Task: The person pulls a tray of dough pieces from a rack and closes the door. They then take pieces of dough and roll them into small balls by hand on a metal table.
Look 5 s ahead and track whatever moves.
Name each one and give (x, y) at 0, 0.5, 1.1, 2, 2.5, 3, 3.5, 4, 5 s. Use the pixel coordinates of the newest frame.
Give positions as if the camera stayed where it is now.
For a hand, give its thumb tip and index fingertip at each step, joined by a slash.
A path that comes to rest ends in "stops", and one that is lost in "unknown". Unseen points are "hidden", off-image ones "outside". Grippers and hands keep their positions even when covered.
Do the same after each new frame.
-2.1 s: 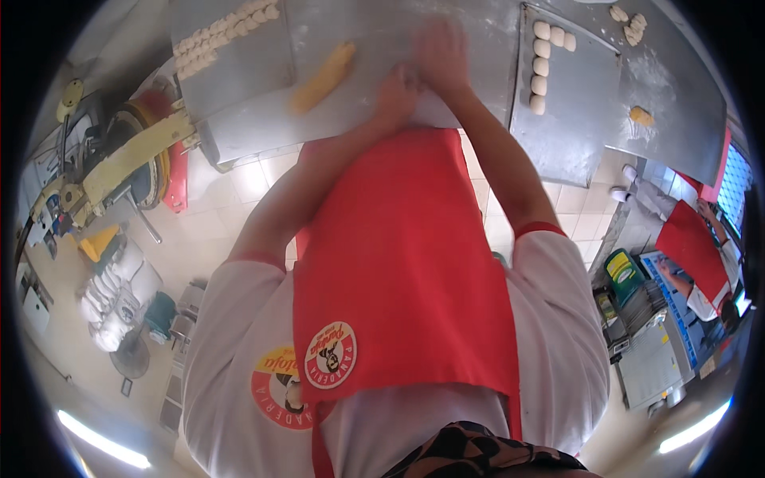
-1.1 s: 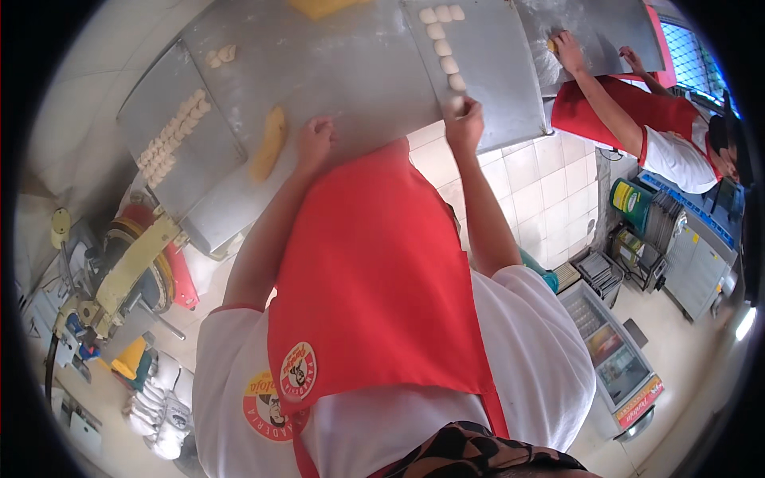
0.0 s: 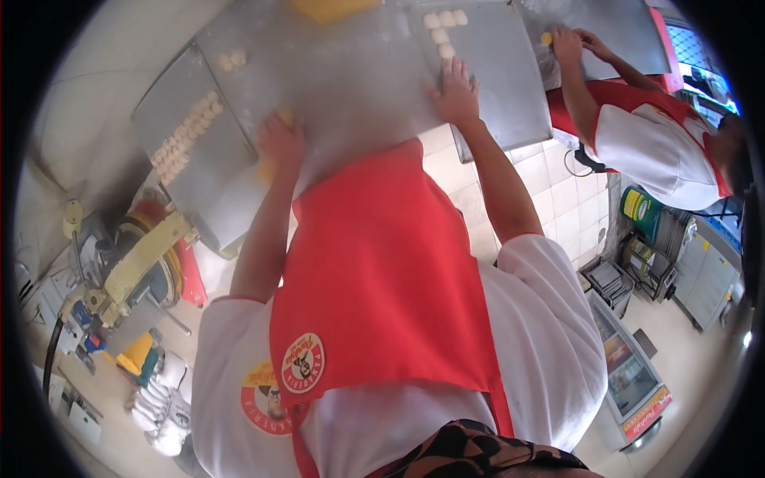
yellow filling log: (275, 143) (289, 152) (281, 154) (275, 143) stops
pale dough ball: hidden hidden hidden hidden (282, 112) (308, 100) (310, 93) (328, 92) (343, 97)
left hand: (298, 124)/(276, 113) (320, 133)/(307, 117) (306, 138)/(300, 128) (198, 163)/(187, 164) (286, 102)/(285, 97) (306, 97)/(312, 94) (300, 89)/(310, 84) (328, 89)/(328, 81) (345, 114)/(345, 107)
right hand: (435, 81)/(457, 64) (437, 112)/(460, 94) (301, 133)/(305, 126) (367, 120)/(364, 116) (283, 97)/(284, 96) (315, 94)/(317, 89) (308, 90)/(303, 82) (335, 83)/(336, 82) (359, 112)/(353, 104)

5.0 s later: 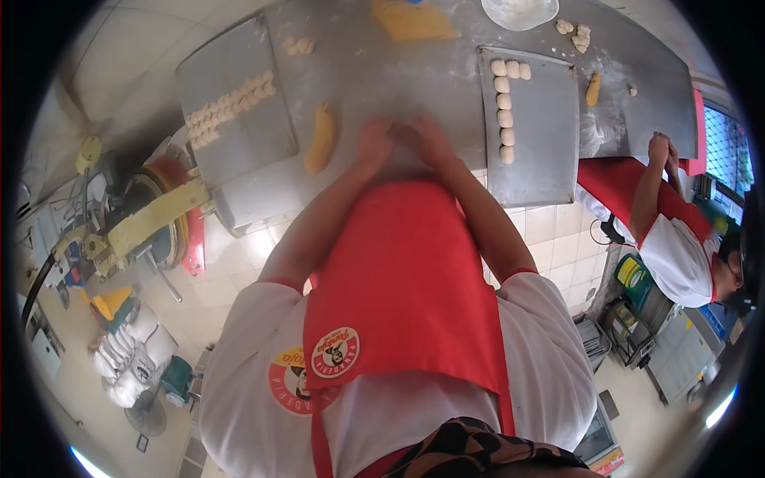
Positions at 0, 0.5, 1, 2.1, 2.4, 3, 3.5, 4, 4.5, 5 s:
pale dough ball: (405, 119) (407, 121) hidden (506, 172) (505, 169) (508, 153) (507, 170) stops
small yellow filling piece: hidden hidden hidden hidden hidden hidden hidden (411, 94) (369, 122) (407, 101)
left hand: (395, 131)/(396, 124) (401, 128)/(402, 121) (388, 137)/(386, 127) (388, 137)/(390, 133) (388, 137)/(386, 133) (355, 134)/(340, 119) (358, 143)/(352, 131) (224, 124)/(210, 131) (339, 116)/(339, 104) (346, 107)/(357, 105)
right hand: (409, 134)/(406, 124) (410, 122)/(411, 109) (383, 94)/(392, 72) (501, 174)/(513, 169) (498, 171)/(515, 166) (490, 153)/(501, 149) (362, 138)/(361, 125) (407, 77)/(401, 84) (366, 125)/(367, 118) (394, 108)/(397, 92)

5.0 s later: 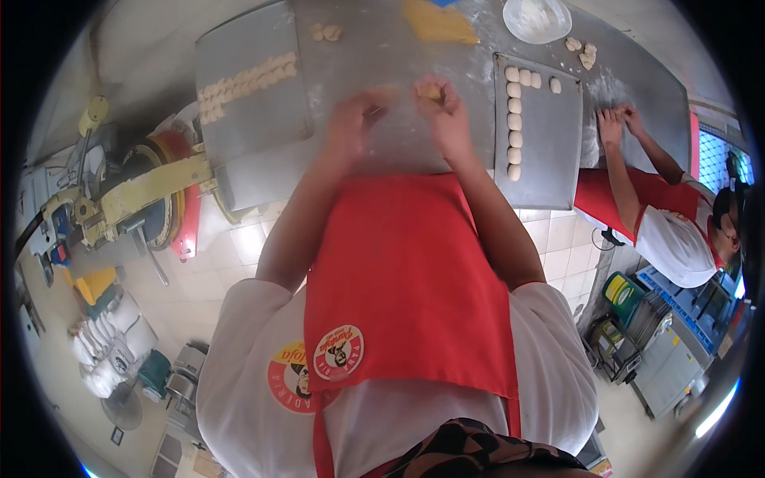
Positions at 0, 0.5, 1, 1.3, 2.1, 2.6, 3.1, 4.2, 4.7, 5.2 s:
pale dough ball: (380, 96) (407, 97) (409, 108) (418, 127) hidden hidden (422, 136) (518, 92) (526, 92) (526, 92)
left hand: (371, 89)/(380, 90) (401, 99)/(399, 90) (398, 107)/(398, 99) (418, 126)/(416, 115) (415, 123)/(408, 111) (399, 141)/(397, 128) (410, 140)/(408, 123) (503, 89)/(496, 84) (364, 107)/(347, 97) (363, 120)/(357, 110)
right hand: (419, 96)/(421, 82) (419, 92)/(413, 87) (411, 105)/(410, 104) (422, 131)/(422, 117) (416, 116)/(420, 108) (410, 103)/(417, 83) (420, 141)/(421, 126) (519, 96)/(528, 93) (456, 95)/(462, 87) (364, 111)/(364, 104)

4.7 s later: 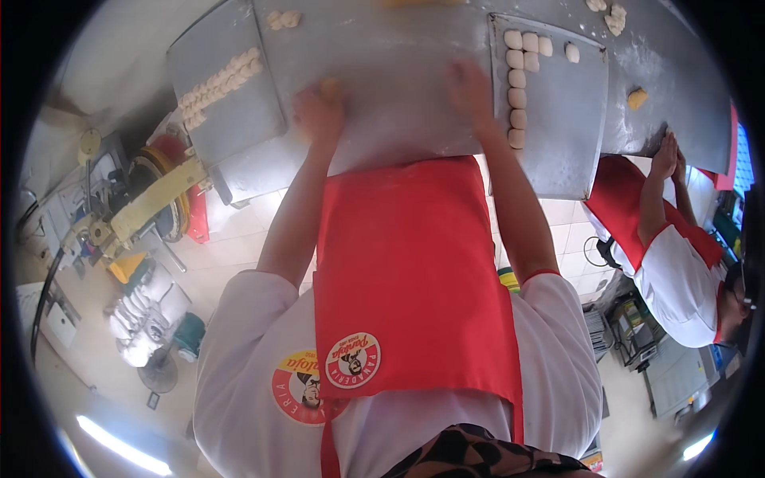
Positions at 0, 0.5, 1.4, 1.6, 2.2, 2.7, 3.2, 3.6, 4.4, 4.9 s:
pale dough ball: hidden hidden (298, 103) (303, 111) (346, 96) (363, 101) (377, 106) hidden hidden (413, 103)
small yellow filling piece: hidden hidden hidden (339, 95) (357, 81) hidden hidden hidden hidden hidden
left hand: (339, 92)/(320, 85) (341, 108)/(331, 99) (296, 100)/(297, 90) (318, 101)/(325, 93) (351, 88)/(361, 77) (372, 94)/(372, 82) (385, 98)/(386, 90) (417, 107)/(414, 97) (415, 102)/(403, 81) (396, 111)/(397, 97)
right hand: (441, 71)/(450, 59) (337, 99)/(339, 90) (309, 111)/(321, 93) (313, 104)/(325, 93) (359, 92)/(361, 66) (375, 90)/(375, 83) (392, 100)/(392, 94) (421, 111)/(419, 100) (415, 90)/(417, 78) (418, 74)/(417, 57)

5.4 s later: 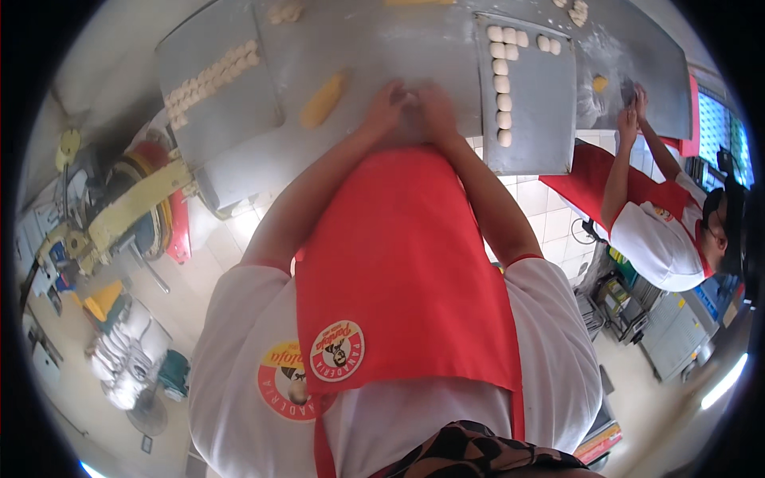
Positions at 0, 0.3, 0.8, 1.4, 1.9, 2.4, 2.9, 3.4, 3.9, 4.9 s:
pale dough ball: (410, 99) (465, 78) (516, 52) stops
pale dough ball: hidden hidden hidden hidden hidden hidden (336, 77) (379, 63) (397, 72) hidden
small yellow filling piece: hidden hidden hidden hidden hidden (407, 72) (397, 65) (384, 58) (397, 80) hidden
left hand: (404, 98)/(402, 86) (447, 82)/(447, 67) (501, 77)/(509, 51) (339, 94)/(319, 80) (331, 105)/(325, 93) (192, 110)/(182, 113) (338, 81)/(338, 72) (362, 60)/(374, 56) (392, 68)/(391, 60) (415, 95)/(414, 86)
right hand: (410, 103)/(414, 93) (467, 81)/(470, 76) (513, 53)/(520, 52) (461, 50)/(465, 46) (332, 97)/(331, 83) (401, 57)/(394, 60) (338, 80)/(344, 66) (384, 66)/(386, 41) (403, 66)/(400, 64) (425, 92)/(421, 83)

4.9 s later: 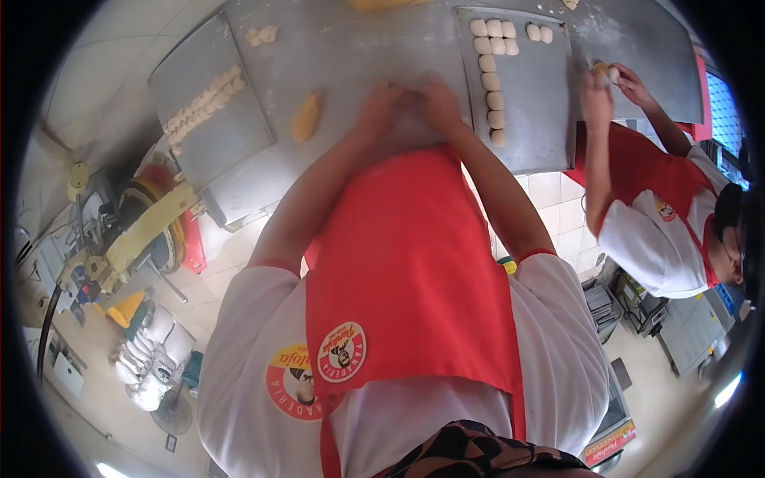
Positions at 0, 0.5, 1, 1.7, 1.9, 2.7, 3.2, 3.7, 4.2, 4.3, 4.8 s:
yellow filling log: (307, 116) (307, 116) (307, 116) (307, 116) (307, 116) (307, 116) (310, 129) (220, 178) (220, 178) (220, 178) hidden
pale dough ball: hidden hidden (409, 100) (437, 103) (517, 75) (511, 68) (502, 64) stops
pale dough piece: hidden hidden hidden hidden hidden hidden hidden hidden hidden (264, 95) (326, 89)
small yellow filling piece: hidden hidden hidden hidden hidden hidden hidden (378, 70) (369, 77) (367, 78) (356, 86)
left hand: (406, 101)/(405, 92) (401, 105)/(393, 87) (393, 113)/(394, 100) (433, 97)/(434, 83) (476, 92)/(482, 66) (372, 93)/(354, 73) (336, 117)/(326, 105) (265, 105)/(249, 100) (217, 121)/(213, 119) (261, 107)/(257, 102) (324, 91)/(329, 85)
right hand: (416, 97)/(412, 88) (400, 85)/(403, 75) (403, 80)/(400, 64) (442, 104)/(449, 92) (508, 73)/(516, 71) (510, 63)/(517, 64) (335, 111)/(335, 100) (378, 57)/(373, 60) (352, 103)/(351, 99) (318, 105)/(320, 100) (339, 92)/(343, 83)

